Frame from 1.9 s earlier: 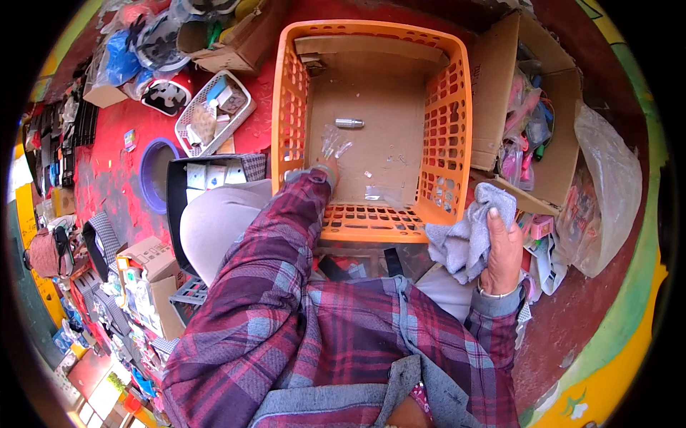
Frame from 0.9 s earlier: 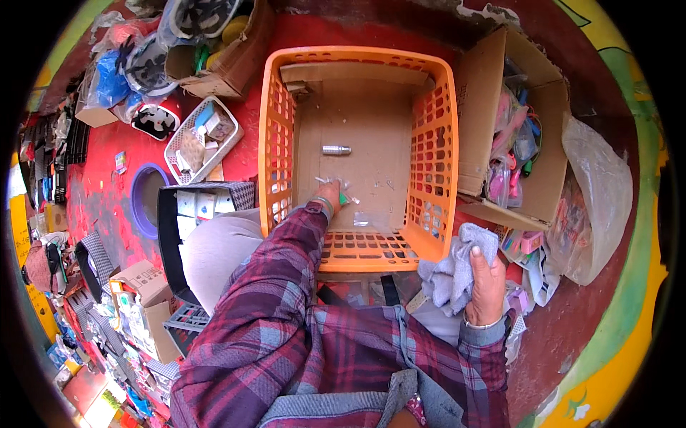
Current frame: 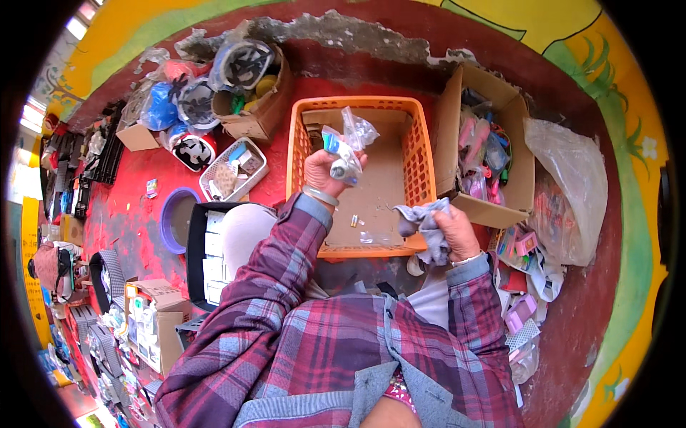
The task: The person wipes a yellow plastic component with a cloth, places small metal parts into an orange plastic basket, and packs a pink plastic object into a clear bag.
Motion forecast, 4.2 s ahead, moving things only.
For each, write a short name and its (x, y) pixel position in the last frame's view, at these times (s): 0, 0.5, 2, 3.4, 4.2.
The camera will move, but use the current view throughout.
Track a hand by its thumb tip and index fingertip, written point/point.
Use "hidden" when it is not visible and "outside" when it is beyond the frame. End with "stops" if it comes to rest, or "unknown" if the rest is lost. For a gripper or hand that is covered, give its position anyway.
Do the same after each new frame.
grey cloth: (427, 227) (404, 234) (398, 232) (478, 340) (502, 352)
bagged white, blue and green item: (345, 150) (362, 199) (383, 185) (507, 314) (526, 349)
left hand: (331, 157)/(345, 139) (348, 200)/(368, 184) (379, 198)/(374, 167) (344, 181)/(350, 177) (322, 179)/(326, 178)
right hand: (435, 215)/(425, 209) (417, 202)/(410, 190) (406, 192)/(394, 188) (506, 332)/(507, 321) (525, 364)/(523, 357)

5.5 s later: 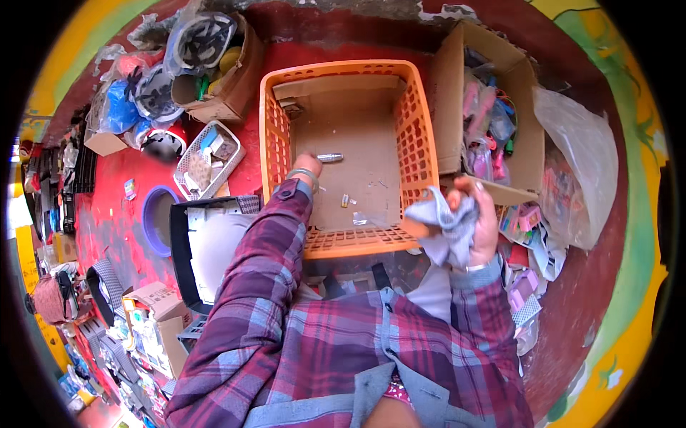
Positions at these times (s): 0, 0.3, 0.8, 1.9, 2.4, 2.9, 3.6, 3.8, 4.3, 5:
grey cloth: (446, 227) (436, 227) (437, 225) (442, 222) (446, 215) (429, 227) (561, 306) (563, 313) (411, 294) (419, 280)
silver metal cylinder: (330, 157) (330, 157) (338, 156) hidden hidden (403, 188) (372, 286) (372, 290) (371, 262) (373, 271)
small yellow battery pack: (345, 200) (345, 200) (345, 200) hidden hidden hidden (405, 240) (408, 245) (410, 242) (424, 241)
small clear plastic bag: (367, 219) (367, 219) (367, 219) (367, 219) (373, 219) (420, 144) hidden hidden hidden hidden
left hand: (313, 159)/(312, 155) (328, 166)/(330, 155) (338, 166)/(336, 160) (350, 201)/(349, 195) (362, 217)/(363, 212) (424, 167)/(421, 166) (404, 246)/(418, 226) (407, 248)/(419, 229) (405, 253)/(407, 233) (406, 249)/(409, 238)
right hand: (475, 177)/(454, 176) (477, 193)/(453, 199) (477, 194)/(453, 201) (483, 189)/(460, 190) (487, 186)/(465, 184) (430, 184)/(440, 165) (577, 293)/(570, 285) (580, 303)/(573, 296) (418, 260)/(417, 238) (441, 243)/(432, 236)

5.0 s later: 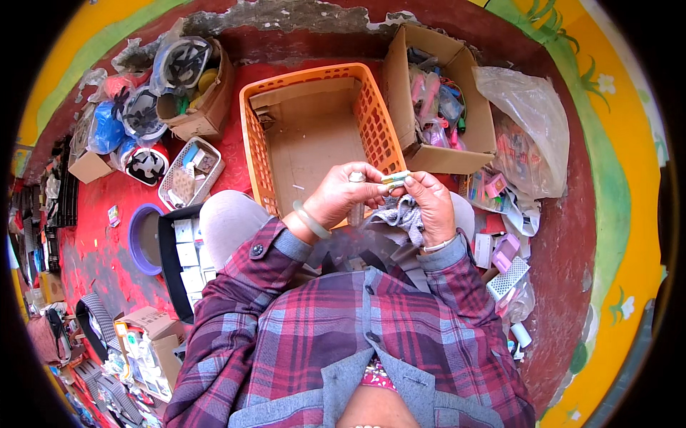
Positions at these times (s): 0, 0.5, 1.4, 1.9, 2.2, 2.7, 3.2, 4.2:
grey cloth: (399, 216) (396, 219) (392, 216) (394, 219) (400, 218) (400, 218) (396, 236) (464, 310)
silver metal cylinder: (357, 195) (354, 184) (357, 206) (357, 212) (355, 208) (361, 185) (375, 186) (487, 294)
left hand: (381, 186)/(382, 180) (381, 192)/(382, 178) (372, 179)/(380, 178) (378, 186)/(387, 188) (375, 181)/(383, 185) (347, 150)/(372, 154) (376, 182)/(385, 153) (323, 166)/(328, 167)
right hand: (409, 178)/(401, 176) (406, 181)/(394, 177) (394, 191)/(393, 171) (392, 191)/(395, 176) (407, 186)/(398, 173) (410, 177)/(396, 171) (372, 206)/(371, 188) (480, 293)/(477, 292)

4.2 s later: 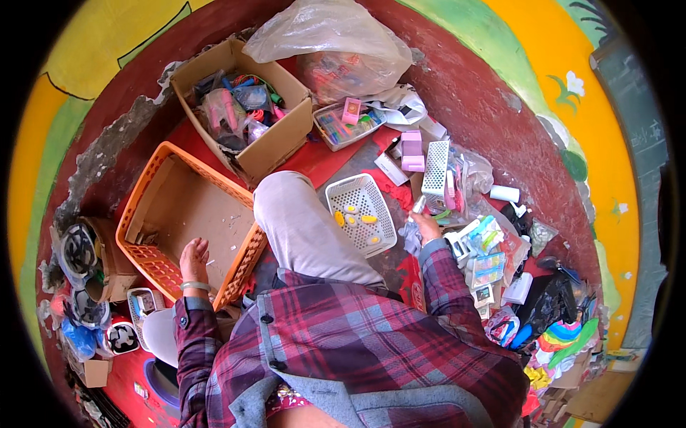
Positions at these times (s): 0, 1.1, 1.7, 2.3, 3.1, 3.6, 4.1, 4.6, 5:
grey cloth: (412, 235) (395, 177) (205, 207) (217, 210) (203, 207) stops
left hand: (192, 242)/(198, 238) (204, 260)/(207, 260) (210, 259)/(209, 258) (232, 241)/(230, 236) (242, 223)/(241, 218) (249, 225)/(251, 217) (250, 231)/(246, 224) (251, 222)/(252, 217) (257, 225)/(256, 218)
right hand: (410, 210)/(408, 210) (403, 150)/(395, 153) (220, 139)/(215, 160) (230, 215)/(217, 218) (206, 215)/(199, 216) (205, 212)/(198, 213) (203, 212)/(201, 215) (208, 210)/(202, 211) (208, 209)/(204, 211)

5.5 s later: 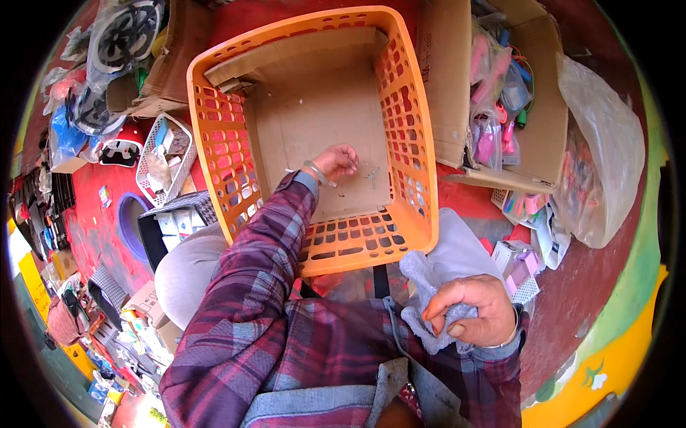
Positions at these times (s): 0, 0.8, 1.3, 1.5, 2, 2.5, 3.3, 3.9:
grey cloth: (431, 305) (435, 296) (433, 299) (428, 303) (427, 300) (432, 304) (463, 298) (451, 295)
tiny metal parts: (372, 175) (362, 169) (357, 165) (337, 162) (346, 171) (356, 181) hidden hidden
left hand: (350, 164)/(352, 159) (375, 173)/(379, 168) (352, 161)/(355, 159) (332, 158)/(333, 156) (355, 177)/(355, 173) (356, 174)/(359, 174) (377, 193)/(377, 191) (373, 172)/(368, 172)
right hand: (441, 335)/(429, 314) (445, 326)/(431, 309) (444, 316)/(432, 306) (440, 312)/(428, 304) (441, 302)/(427, 298) (452, 327)/(431, 318) (563, 307)/(525, 314) (541, 306)/(510, 307)

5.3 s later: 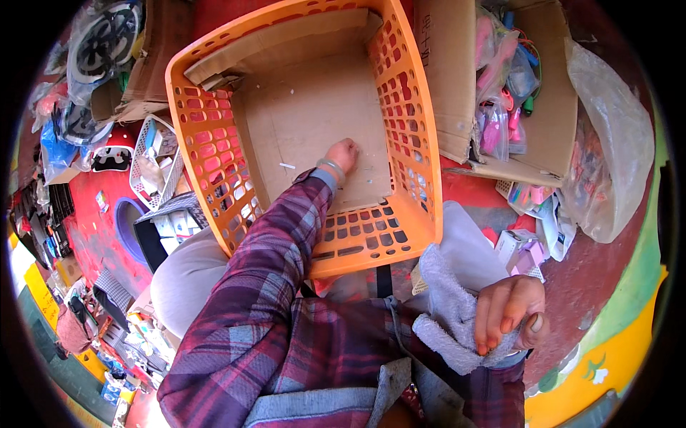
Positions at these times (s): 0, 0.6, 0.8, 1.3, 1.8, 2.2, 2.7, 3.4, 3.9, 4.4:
grey cloth: (452, 316) (449, 314) (449, 315) (448, 312) (445, 315) (445, 311) (450, 312) (475, 335) (430, 367) (468, 417)
left hand: (356, 147)/(354, 149) (367, 171)/(363, 168) (361, 160)/(356, 160) (371, 171)/(368, 166) (363, 171)/(362, 174) (360, 153)/(359, 153) (367, 155)/(366, 155) (363, 152)/(369, 152) (404, 327)/(460, 317) outside/(477, 418)
right hand: (536, 323)/(505, 326) (530, 315)/(500, 320) (529, 315)/(499, 320) (526, 311)/(498, 316) (522, 311)/(495, 318) (520, 301)/(493, 308) (521, 305)/(494, 312) (513, 292)/(486, 297) (471, 396)/(494, 377) (523, 356)/(513, 354)

